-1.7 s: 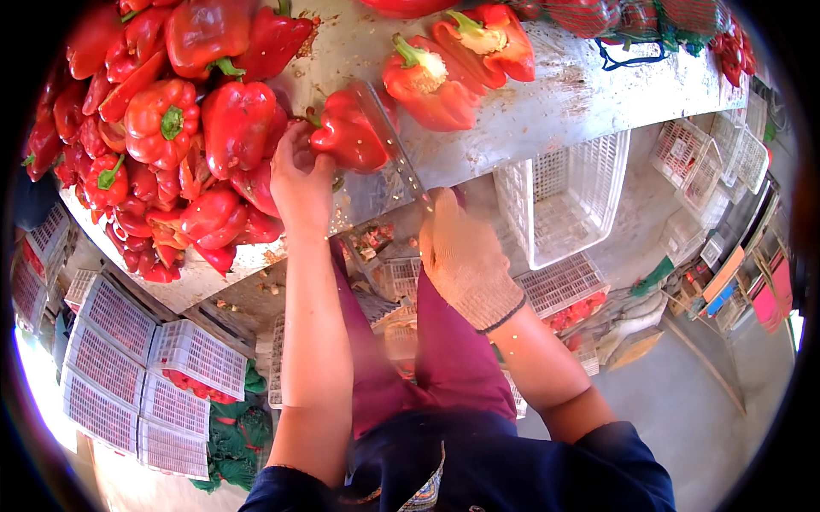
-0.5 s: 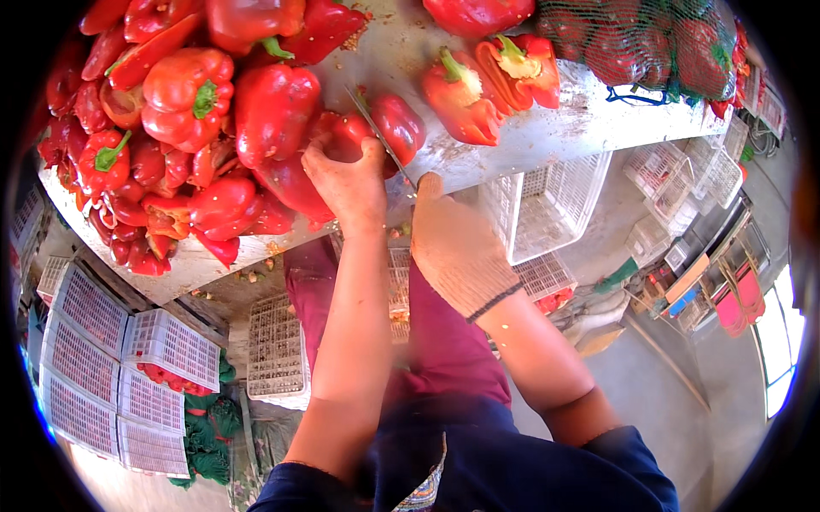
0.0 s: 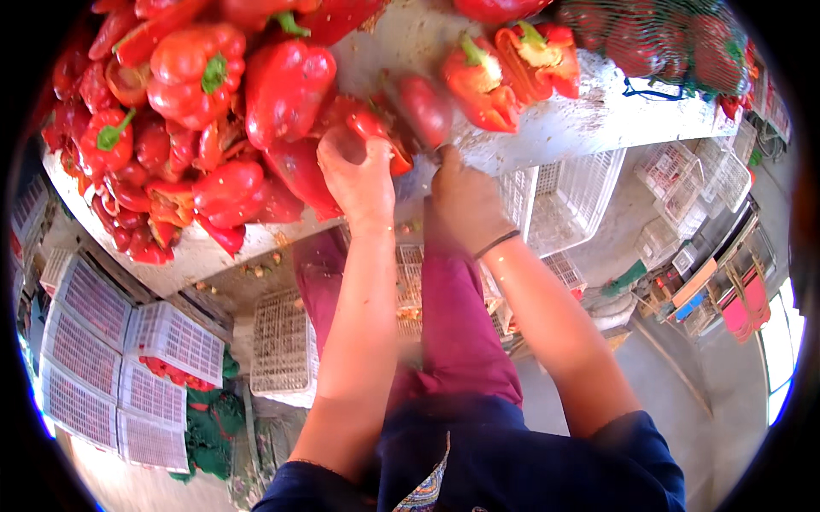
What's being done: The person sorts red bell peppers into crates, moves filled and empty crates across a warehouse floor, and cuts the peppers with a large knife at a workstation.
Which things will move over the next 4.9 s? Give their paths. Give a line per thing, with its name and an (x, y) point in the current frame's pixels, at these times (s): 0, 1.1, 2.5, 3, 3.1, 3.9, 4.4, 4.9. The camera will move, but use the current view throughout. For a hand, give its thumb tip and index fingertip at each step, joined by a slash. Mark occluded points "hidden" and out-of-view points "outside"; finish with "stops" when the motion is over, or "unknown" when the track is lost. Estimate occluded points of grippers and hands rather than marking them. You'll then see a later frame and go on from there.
cleaver with yellow handle: (410, 125) (493, 179) (225, 87) (268, 66) (240, 46) outside hidden hidden
red bell pepper, halved: (365, 132) (368, 42) (205, 83) stops
left hand: (367, 138)/(350, 129) (292, 138)/(284, 98) (204, 248)/(195, 233) (193, 141)/(182, 110) (188, 156)/(176, 123) unknown
right hand: (445, 171)/(449, 157) (475, 255)/(483, 224) (303, 206)/(281, 99) (302, 208)/(344, 64) (279, 173)/(304, 13) (382, 74)/outside unknown

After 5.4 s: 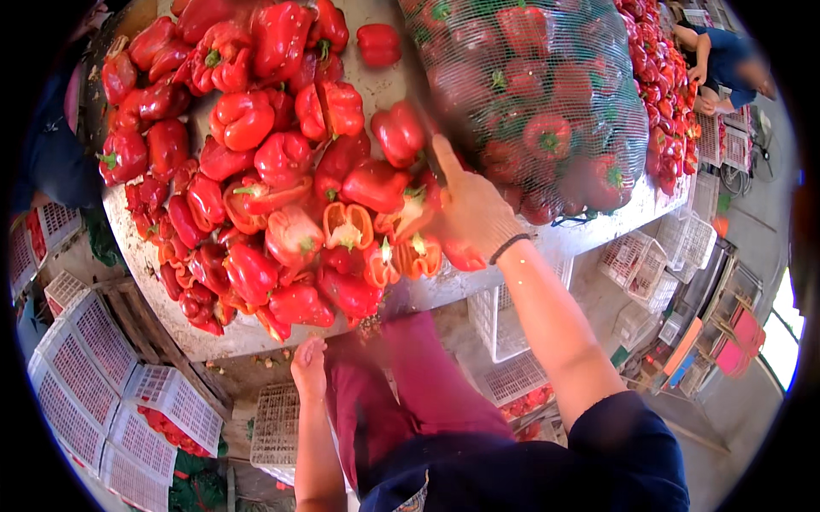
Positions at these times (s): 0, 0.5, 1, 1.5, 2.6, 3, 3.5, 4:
cleaver with yellow handle: (423, 122) (457, 123) (447, 120) (412, 53) (399, 98) (402, 41) (369, 17) (395, 49)
small red bell pepper: (378, 45) (378, 45) (378, 45) (378, 45) (378, 45) (378, 45) (357, 43) (365, 44)
left hand: (319, 347)/(318, 338) (340, 346)/(340, 336) (354, 330)/(357, 317) (335, 348)/(338, 337) (350, 360)/(351, 350) (353, 355)/(355, 347) (355, 348)/(357, 338) (339, 355)/(341, 345)
right hand: (449, 194)/(444, 143) (473, 177)/(479, 121) (470, 183)/(475, 129) (428, 124)/(441, 62) (444, 145)/(423, 89) (408, 87)/(427, 38) (362, 69)/(376, 24) (385, 87)/(411, 47)

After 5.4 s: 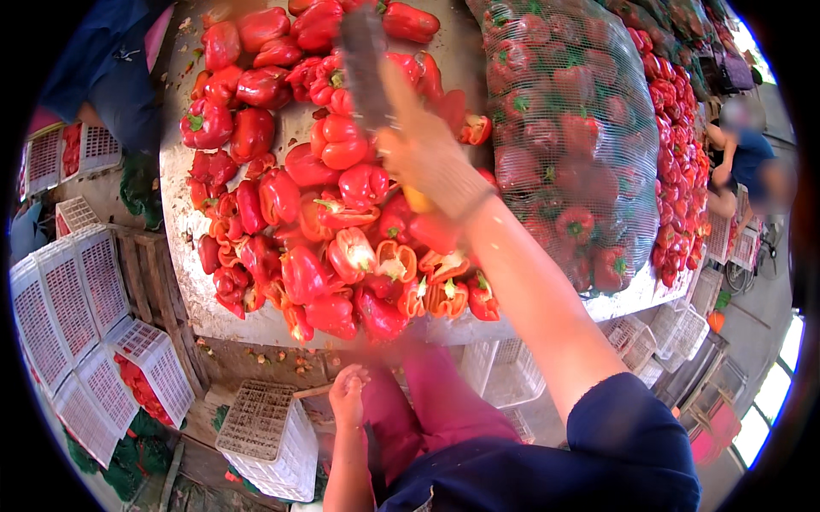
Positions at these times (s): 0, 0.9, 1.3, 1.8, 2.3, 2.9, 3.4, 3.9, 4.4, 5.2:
cleaver with yellow handle: (369, 77) (431, 121) (255, 94) (266, 131) (256, 125) (257, 113) (201, 124) (258, 171) (132, 155) (225, 171)
oblong red bell pepper: (263, 87) (263, 87) (263, 87) (257, 124) (242, 138) (261, 129) (222, 144) stops
left hand: (345, 385)/(346, 375) (330, 398)/(333, 390) (317, 394)/(318, 386) (318, 393)/(320, 386) (303, 386)/(306, 379) (316, 385)/(318, 376) (291, 363)/(290, 351) (290, 370)/(289, 360) (292, 366)/(292, 355) (274, 356)/(273, 343)
right hand: (361, 144)/(363, 85) (418, 180)/(451, 129) (291, 138)/(278, 92) (300, 174)/(286, 129) (272, 167)/(268, 126) (262, 154)/(265, 113) (238, 155)/(217, 110) (301, 202)/(273, 167) (155, 182)/(130, 139) (265, 206)/(238, 159)

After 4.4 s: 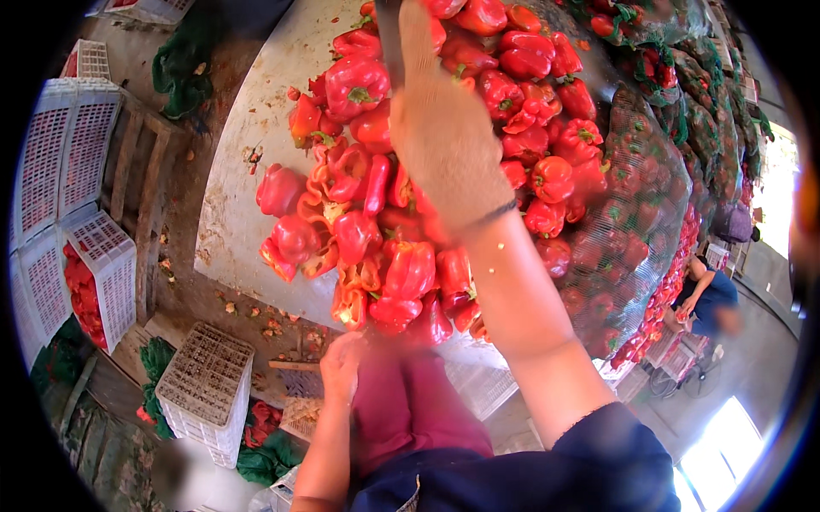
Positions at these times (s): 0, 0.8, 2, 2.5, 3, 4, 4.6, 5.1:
cleaver with yellow handle: (389, 45) (426, 139) (382, 115) (475, 148) (569, 76) (523, 68) (536, 29) (551, 95)
left hand: (349, 349)/(354, 338) (343, 335)/(346, 322) (344, 371)/(347, 363) (359, 340)/(360, 328) (350, 325)/(353, 314) (369, 336)/(374, 326) (354, 340)/(360, 333) (354, 343)/(359, 333)
right hand: (396, 103)/(409, 28) (459, 203)/(458, 142) (447, 134)/(409, 121) (485, 201)/(509, 150) (558, 110)/(581, 88) (528, 124)/(528, 86) (537, 62)/(549, 42) (551, 145)/(569, 108)

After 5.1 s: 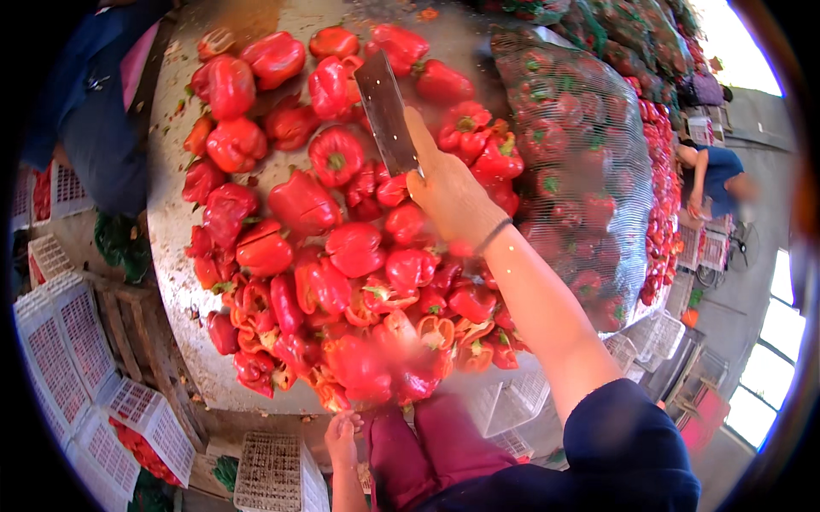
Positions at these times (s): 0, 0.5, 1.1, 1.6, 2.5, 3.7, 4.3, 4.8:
cleaver with yellow handle: (388, 115) (483, 87) (458, 67) (475, 102) (423, 22) (405, 63) (202, 112) (386, 196)
blocky red bell pepper: (229, 86) (229, 86) (229, 86) (229, 86) (229, 86) (229, 86) (206, 91) (162, 172)
left hand: (349, 422)/(350, 412) (349, 416)/(352, 409) (358, 412)/(362, 410) (358, 421)/(361, 413) (349, 424)/(352, 418) (365, 435)/(365, 429) (352, 434)/(354, 427) (357, 445)/(359, 440)
right hand: (419, 175)/(421, 113) (508, 126)/(492, 86) (476, 103)/(479, 62) (494, 154)/(494, 105) (448, 41)/outside (439, 111)/(427, 67) (208, 143)/(212, 100) (381, 250)/(392, 184)

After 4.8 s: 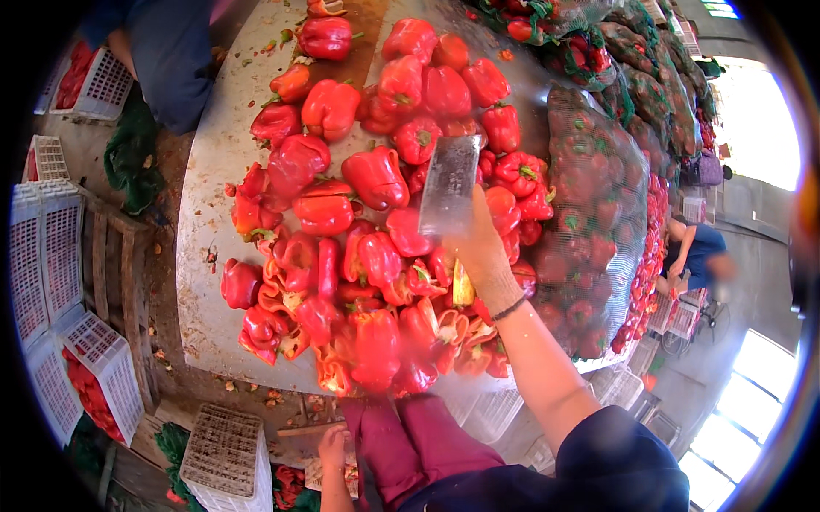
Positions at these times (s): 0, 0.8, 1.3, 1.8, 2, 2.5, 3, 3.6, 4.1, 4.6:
cleaver with yellow handle: (450, 192) (395, 70) (357, 114) (369, 44) (366, 74) (354, 74) (432, 54) (405, 39) (389, 36) (371, 51)
large red bell pepper: (410, 41) (410, 41) (410, 41) (410, 41) (410, 41) (410, 41) (410, 41) (383, 48) (379, 48) (372, 53)
blocky red bell pepper: (400, 83) (400, 83) (400, 83) (400, 83) (400, 83) (340, 69) stops
right hand: (436, 235)/(454, 184) (411, 120)/(412, 88) (380, 150)/(378, 116) (361, 87)/(394, 46) (355, 117)/(360, 99) (353, 123)/(370, 81) (429, 89)/(455, 48) (393, 85)/(389, 70) (383, 77)/(391, 52) (376, 79)/(381, 62)

